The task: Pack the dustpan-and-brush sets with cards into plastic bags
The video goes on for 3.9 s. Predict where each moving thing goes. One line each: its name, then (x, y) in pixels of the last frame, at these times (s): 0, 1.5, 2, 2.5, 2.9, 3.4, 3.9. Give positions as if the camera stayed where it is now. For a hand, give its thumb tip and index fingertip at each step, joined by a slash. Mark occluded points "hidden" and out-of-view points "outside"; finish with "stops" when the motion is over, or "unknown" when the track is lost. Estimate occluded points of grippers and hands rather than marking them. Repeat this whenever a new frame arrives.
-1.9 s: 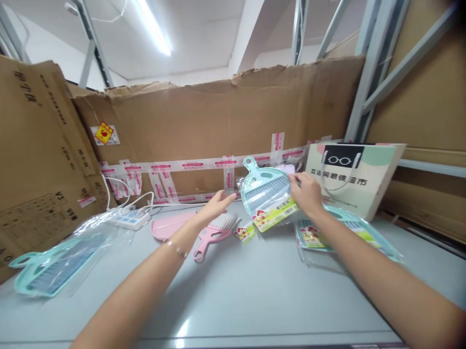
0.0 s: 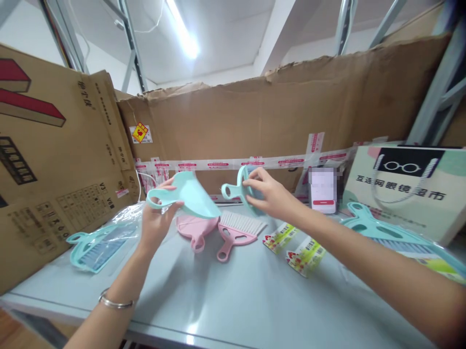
small teal dustpan: (189, 196) (206, 216) stops
small teal brush: (246, 190) (246, 221) stops
large teal dustpan: (393, 244) (329, 196) (273, 190) (274, 202) (241, 214) (198, 198) (211, 210)
large teal brush: (383, 237) (333, 191) (272, 185) (269, 199) (238, 210) (251, 188) (249, 215)
clear plastic bag: (397, 255) (326, 203) (263, 187) (161, 201) (159, 206) stops
green-yellow label card: (430, 266) (338, 223) (303, 255) stops
left hand: (191, 203)/(185, 193) (298, 188)/(298, 188) (251, 184)/(252, 186) (159, 184)/(141, 183) (219, 207)/(220, 194) (193, 197)/(189, 189) (188, 227)/(202, 216)
right hand: (242, 199)/(236, 195) (371, 186)/(369, 192) (281, 196)/(290, 198) (293, 202)/(305, 198) (262, 212)/(266, 206) (249, 196)/(241, 191) (270, 216)/(255, 211)

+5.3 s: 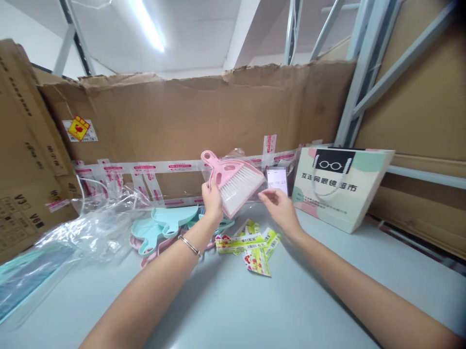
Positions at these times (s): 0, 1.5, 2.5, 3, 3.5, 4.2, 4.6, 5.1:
pink dustpan: (234, 184) (215, 218) (177, 238) (141, 245) (143, 272) (179, 259) (182, 263) (192, 274)
pink brush with white bristles: (231, 179) (214, 213) (186, 229) (298, 200) (320, 233) (259, 227) (209, 254) (202, 260)
clear plastic bag: (237, 178) (219, 198) (100, 223) stops
left hand: (213, 179)/(216, 183) (172, 200)/(172, 203) (180, 217)/(181, 202) (133, 201)/(143, 188) (160, 212)/(174, 200) (199, 206)/(205, 202) (202, 211)/(210, 206) (214, 222)/(219, 209)
right hand: (259, 193)/(262, 194) (240, 210)/(240, 205) (223, 205)/(227, 188) (297, 200)/(299, 197) (310, 211)/(315, 212) (274, 200)/(281, 186) (225, 227)/(222, 225) (223, 228)/(220, 228)

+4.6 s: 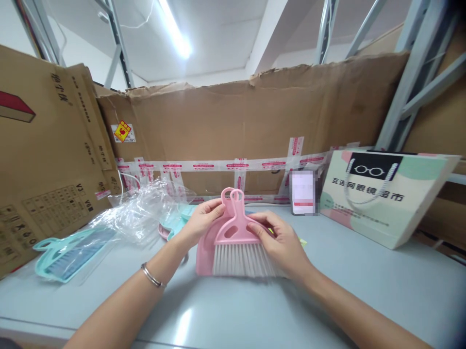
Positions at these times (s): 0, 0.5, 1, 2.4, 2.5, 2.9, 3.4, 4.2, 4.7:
pink dustpan: (222, 242) (232, 248) (235, 246) (220, 231) (222, 231) (224, 233) (221, 220) (228, 219) (227, 216)
pink brush with white bristles: (240, 241) (234, 244) (233, 241) (220, 224) (222, 224) (224, 226) (220, 215) (226, 210) (225, 207)
green-yellow label card: (258, 244) (258, 244) (258, 244) (258, 244) (273, 238) (269, 240) (254, 193) (214, 221) (217, 219)
left hand: (227, 206)/(234, 203) (239, 217)/(242, 207) (235, 211)/(238, 206) (215, 216)/(220, 216) (216, 217)/(220, 216) (219, 216)/(222, 219) (211, 202)/(216, 209) (216, 202)/(224, 204) (224, 220)/(222, 205)
right hand: (249, 224)/(245, 222) (247, 225)/(243, 224) (239, 216)/(241, 210) (277, 229)/(284, 227) (276, 233)/(287, 232) (275, 238)/(287, 236) (296, 189)/(296, 191) (252, 216)/(254, 217) (256, 213)/(269, 214)

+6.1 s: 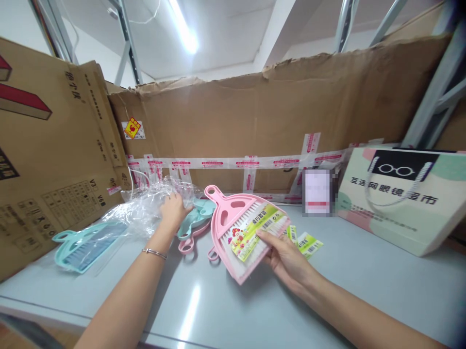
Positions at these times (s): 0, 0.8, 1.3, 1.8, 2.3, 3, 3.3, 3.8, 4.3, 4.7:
pink dustpan: (245, 233) (246, 236) (248, 233) (257, 220) (254, 218) (250, 228) (249, 226) (250, 214) (258, 210) (257, 210)
pink brush with white bristles: (239, 223) (241, 223) (243, 219) (251, 207) (248, 207) (248, 219) (247, 216) (249, 204) (256, 203) (255, 202)
clear plastic bag: (159, 200) (219, 186) (234, 194) (237, 186) (243, 193) (252, 219) (251, 217) (257, 201) (262, 205) (259, 205)
green-yellow label card: (257, 231) (256, 231) (257, 230) (268, 222) (265, 223) (256, 231) (255, 231) (256, 220) (259, 213) (257, 212)
left hand: (188, 205)/(180, 199) (221, 206)/(223, 210) (233, 215)/(235, 219) (237, 215)/(237, 204) (250, 221)/(244, 210) (239, 223)/(240, 224) (237, 216)/(240, 220) (225, 219)/(233, 209) (232, 212)/(230, 220) (238, 219)/(234, 215)
right hand: (256, 231)/(254, 224) (255, 230)/(256, 225) (256, 228)/(256, 223) (265, 224)/(264, 215) (263, 225)/(264, 215) (266, 215)/(257, 219) (268, 215)/(262, 217) (273, 213)/(264, 210) (270, 223)/(262, 209) (267, 220)/(268, 217)

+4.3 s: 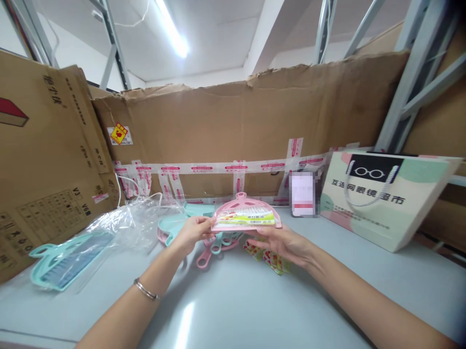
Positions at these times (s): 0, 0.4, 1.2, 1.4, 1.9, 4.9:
pink dustpan: (245, 216) (245, 215) (240, 214) (238, 210) (238, 210) hidden
pink brush with white bristles: (244, 209) (242, 208) (238, 207) (237, 202) (236, 203) hidden
clear plastic bag: (245, 214) (244, 214) (238, 212) (237, 208) (237, 208) hidden
left hand: (221, 219)/(219, 226) (226, 226)/(223, 221) (219, 217)/(214, 225) (210, 214)/(214, 203) (224, 224)/(223, 218) (195, 221)/(201, 219)
right hand: (257, 229)/(249, 214) (255, 225)/(256, 222) stops

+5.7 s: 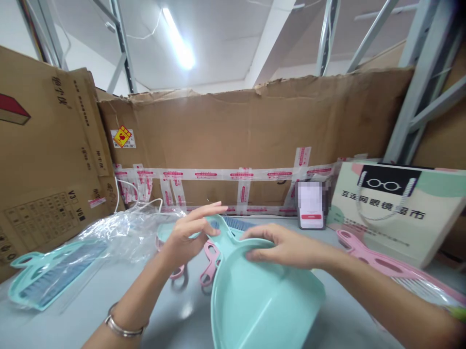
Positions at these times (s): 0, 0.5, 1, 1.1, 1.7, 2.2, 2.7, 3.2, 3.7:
large teal dustpan: (261, 291) (241, 280) (240, 278) (240, 278) (219, 274) (251, 273) stops
large teal brush: (237, 226) (237, 226) (237, 226) (228, 224) (255, 260) (251, 260) (255, 263) (250, 264) (251, 264)
left hand: (211, 226)/(219, 233) (227, 228)/(235, 235) (229, 231)/(238, 235) (229, 231)/(238, 236) (230, 227)/(238, 226) (244, 242)/(247, 231) (245, 243)/(249, 232) (240, 242)/(243, 229) (240, 243)/(242, 232)
right hand: (248, 254)/(237, 240) (263, 223)/(251, 230) unknown

